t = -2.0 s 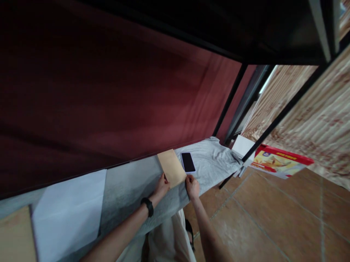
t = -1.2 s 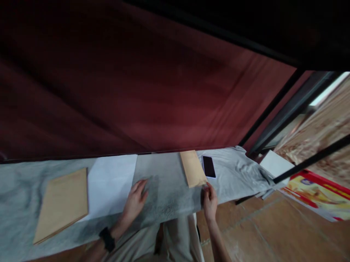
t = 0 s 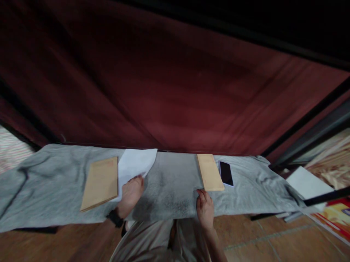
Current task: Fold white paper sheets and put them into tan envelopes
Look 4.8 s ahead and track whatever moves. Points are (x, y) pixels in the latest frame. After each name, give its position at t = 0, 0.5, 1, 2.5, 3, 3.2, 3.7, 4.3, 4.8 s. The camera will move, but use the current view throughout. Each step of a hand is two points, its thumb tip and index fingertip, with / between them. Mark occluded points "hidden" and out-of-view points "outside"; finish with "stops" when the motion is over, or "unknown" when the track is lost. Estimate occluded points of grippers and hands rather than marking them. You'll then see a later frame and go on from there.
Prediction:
white paper sheet: (134, 170) (136, 172) (136, 172) (182, 189) (183, 189) (183, 189) (181, 189) (183, 183) (184, 183)
left hand: (142, 180)/(141, 183) (145, 179)/(147, 182) (143, 177)/(144, 180) (165, 203)/(165, 193) (165, 202)/(165, 196) (165, 204)/(165, 198) (178, 194)/(181, 189) (164, 193)/(168, 192) (169, 197)/(169, 197)
right hand: (201, 199)/(197, 191) (201, 199)/(196, 191) (201, 199)/(196, 191) (201, 196)/(202, 191) (210, 211)/(205, 203) (204, 216)/(201, 203) (200, 216)/(194, 207) (202, 208)/(197, 206) (207, 203)/(203, 205)

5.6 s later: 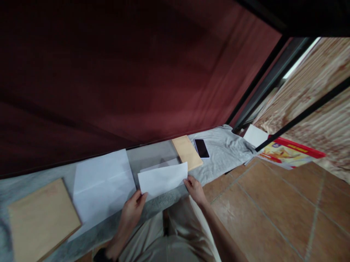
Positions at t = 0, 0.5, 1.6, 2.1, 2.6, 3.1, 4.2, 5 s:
left hand: (147, 195)/(146, 197) (147, 193)/(145, 197) (145, 191)/(146, 195) (145, 191)/(145, 192) (163, 183)/(160, 174) (158, 185)/(159, 173) (164, 182)/(157, 171) (165, 181)/(157, 171)
right hand: (185, 180)/(186, 186) (184, 178)/(183, 180) (183, 177)/(181, 172) (157, 183)/(159, 173) (159, 185)/(159, 172) (161, 175)/(160, 168) (177, 185)/(180, 174) (176, 184)/(179, 173)

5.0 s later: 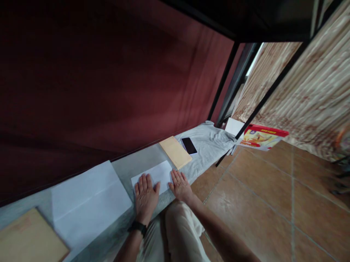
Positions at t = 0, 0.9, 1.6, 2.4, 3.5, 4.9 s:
left hand: (157, 184)/(148, 176) (153, 187)/(150, 177) (159, 178)/(156, 169) (149, 184)/(148, 174) (160, 190)/(157, 179) (161, 193)/(156, 180)
right hand: (170, 184)/(171, 173) (155, 181)/(154, 173) (161, 176)/(160, 167) (152, 180)/(151, 172) (160, 181)/(159, 171) (164, 175)/(165, 176)

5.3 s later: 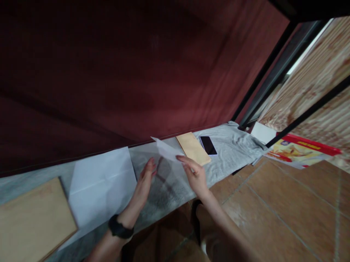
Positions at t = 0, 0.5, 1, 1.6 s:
white paper sheet: (170, 156) (162, 176) (162, 173) (164, 176)
left hand: (149, 164)/(152, 159) (152, 177)/(146, 163) (178, 180)/(182, 170) (163, 164)/(162, 155)
right hand: (183, 164)/(176, 160) (176, 189)/(166, 190) (178, 193)/(170, 186) (180, 193)/(169, 185)

